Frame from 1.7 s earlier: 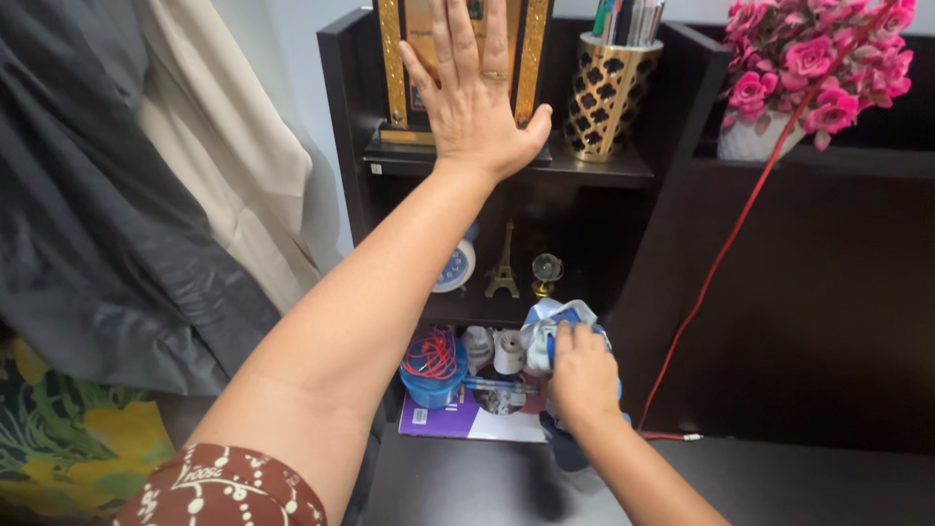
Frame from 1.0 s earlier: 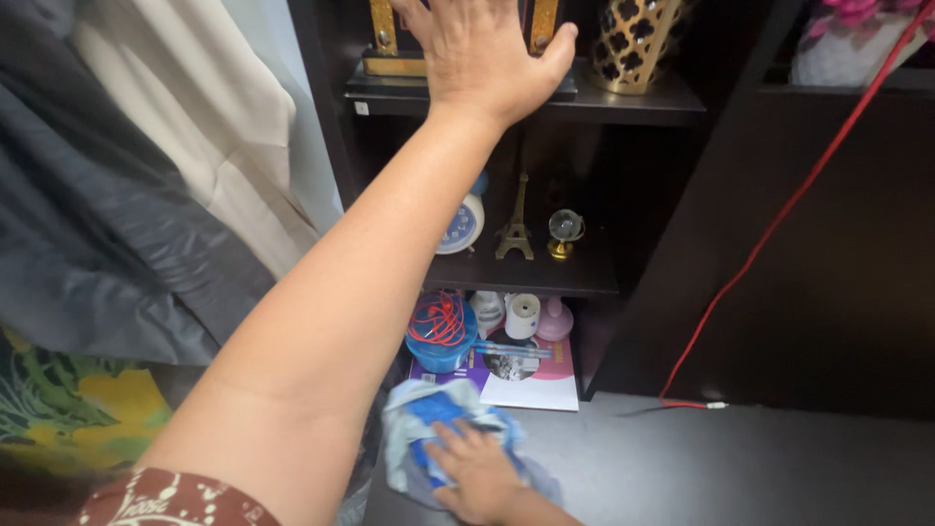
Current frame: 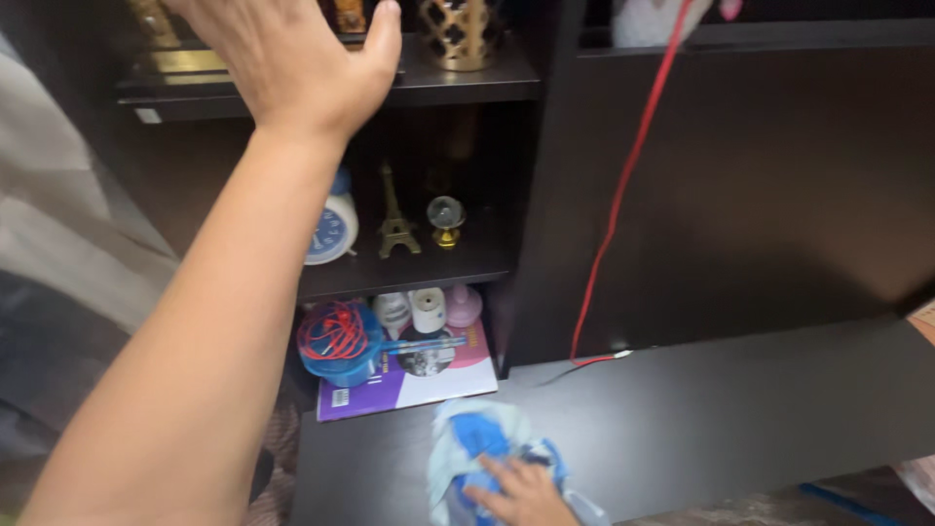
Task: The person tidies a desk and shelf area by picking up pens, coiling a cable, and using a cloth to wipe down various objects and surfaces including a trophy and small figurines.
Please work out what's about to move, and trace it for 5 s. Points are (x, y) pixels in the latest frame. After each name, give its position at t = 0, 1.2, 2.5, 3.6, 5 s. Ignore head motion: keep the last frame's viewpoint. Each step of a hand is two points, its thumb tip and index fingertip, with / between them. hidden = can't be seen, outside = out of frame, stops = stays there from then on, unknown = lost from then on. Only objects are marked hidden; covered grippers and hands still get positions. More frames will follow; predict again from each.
blue and white cloth: (489, 453) (883, 287) outside outside (930, 7)
pink flowers in white pot: (660, 18) (660, 18) outside outside outside
white charger with red cable: (624, 178) outside outside stops
left hand: (391, 29)/outside outside outside outside outside
right hand: (486, 517)/(464, 492) (851, 322)/(888, 289) outside (591, 42)/(542, 19) (927, 55)/(878, 46)

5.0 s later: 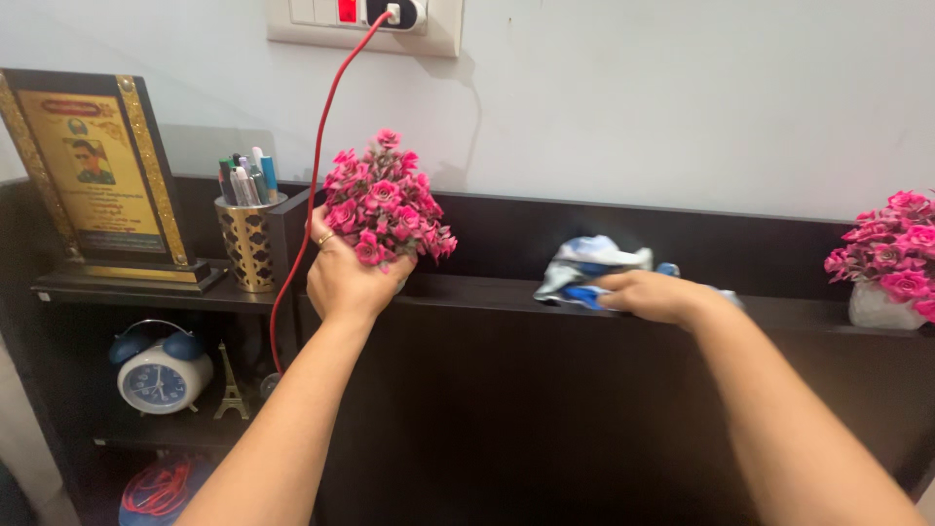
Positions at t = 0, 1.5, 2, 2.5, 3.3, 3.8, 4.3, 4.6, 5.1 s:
blue and white cloth: (599, 272) (559, 236) (677, 259) (649, 253) (636, 252) (832, 273) (844, 270) (852, 267) (856, 278)
pink flowers in white pot: (383, 212) (387, 231) stops
pink flowers in white pot: (887, 260) (887, 260) (887, 260) (898, 236) outside (742, 159) (696, 202) (701, 206) (713, 213)
left hand: (412, 253)/(321, 208) (476, 301)/(465, 285) (670, 277)/(659, 254) (874, 315)/(833, 284) outside/(835, 187) (747, 199)/(669, 158) (694, 248)/(631, 213) (703, 251)/(635, 214) (718, 261)/(636, 220)
right hand: (596, 302)/(585, 290) (537, 271)/(542, 235) (646, 284)/(655, 278) (642, 301)/(629, 278) (652, 295)/(645, 267) (804, 291)/(807, 270) (799, 288)/(840, 276) (823, 285)/(871, 276) (829, 293)/(868, 291)

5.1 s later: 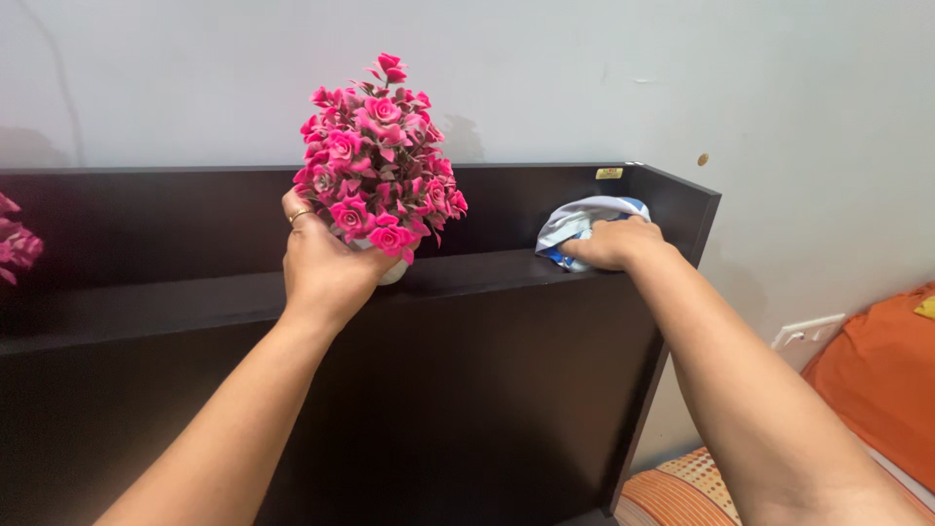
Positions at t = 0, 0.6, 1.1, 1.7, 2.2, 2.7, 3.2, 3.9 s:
blue and white cloth: (587, 229) (560, 181) (489, 159) (725, 213) (604, 296) (616, 410) (604, 434) (557, 325)
pink flowers in white pot: (378, 171) (316, 144) (315, 146) (350, 147) (532, 158) (585, 177) (599, 178) (596, 198)
left hand: (415, 232)/(320, 187) (385, 210)/(285, 181) (374, 210)/(282, 181) (396, 201)/(301, 168) (556, 202)/(468, 173) (608, 225)/(526, 195) (612, 242)/(529, 201) (350, 296)/(322, 280)
right hand: (564, 247)/(600, 241) (547, 200)/(565, 158) (493, 188)/(472, 162) (698, 209)/(705, 196) (604, 293)/(587, 255) (621, 410)/(623, 383) (609, 439)/(615, 411) (565, 328)/(576, 278)

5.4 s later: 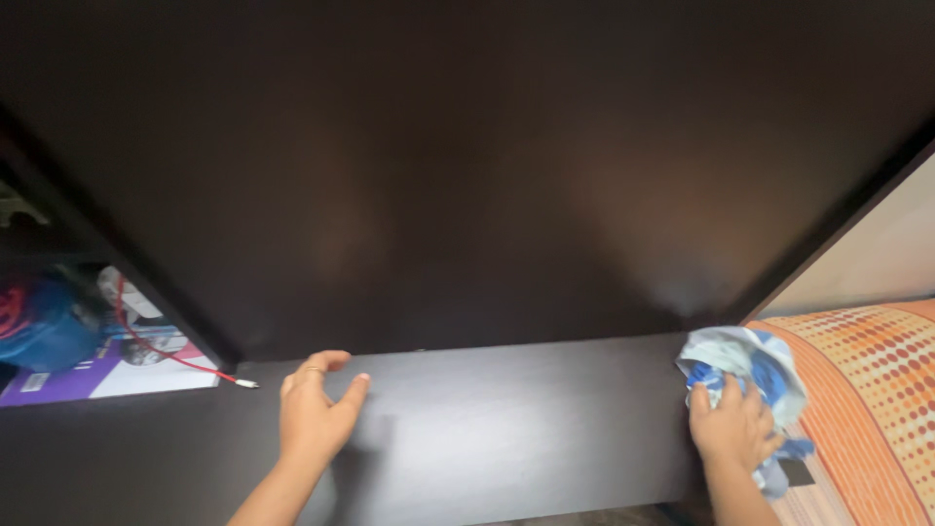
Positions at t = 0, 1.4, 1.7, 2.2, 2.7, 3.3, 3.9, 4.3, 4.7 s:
blue and white cloth: (748, 387) (117, 411) outside outside stops
white charger with red cable: (153, 348) (84, 269) outside outside outside outside hidden hidden hidden
left hand: (361, 376)/(339, 357) (118, 332)/(127, 336) outside/(12, 371) (146, 337)/(107, 346) outside unknown
right hand: (687, 388)/(719, 373) (267, 407)/(300, 371) (192, 502)/(178, 456) (399, 422)/(393, 406) (485, 263)/(468, 221) unknown

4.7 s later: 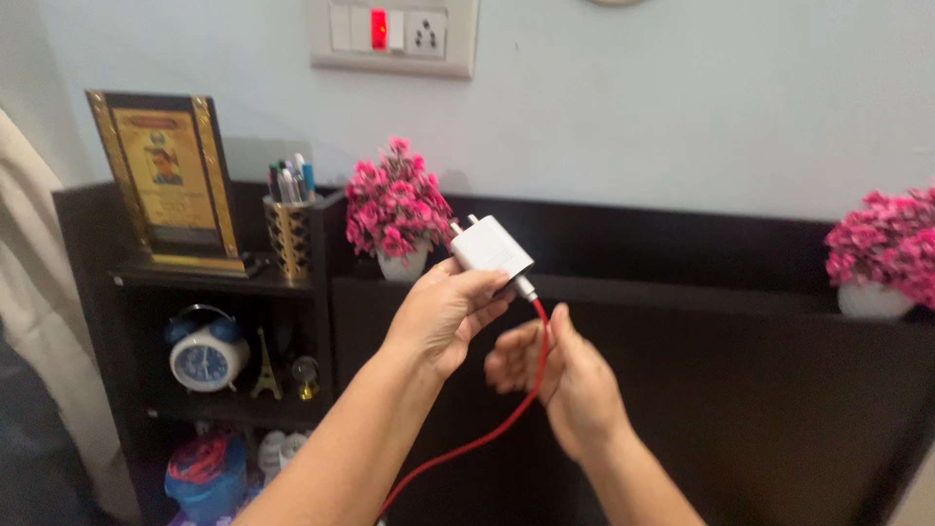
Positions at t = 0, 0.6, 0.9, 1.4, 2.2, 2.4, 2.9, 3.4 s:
white charger with red cable: (494, 254) (530, 432) (530, 484) (477, 433) (480, 479) (474, 511) (479, 483) (462, 488)
left hand: (499, 272)/(497, 257) (470, 361)/(537, 395) (540, 418)/(581, 435) (488, 433)/(498, 359) (488, 482)/(514, 427) (471, 517)/(552, 489) (486, 486)/(507, 458) (451, 496)/(540, 460)
right hand: (560, 306)/(502, 340) (575, 401)/(565, 415) (569, 404)/(565, 414) (539, 468)/(538, 474) (538, 501)/(542, 502) (547, 455)/(545, 456) (521, 520)/(524, 519) (518, 498)/(506, 500)

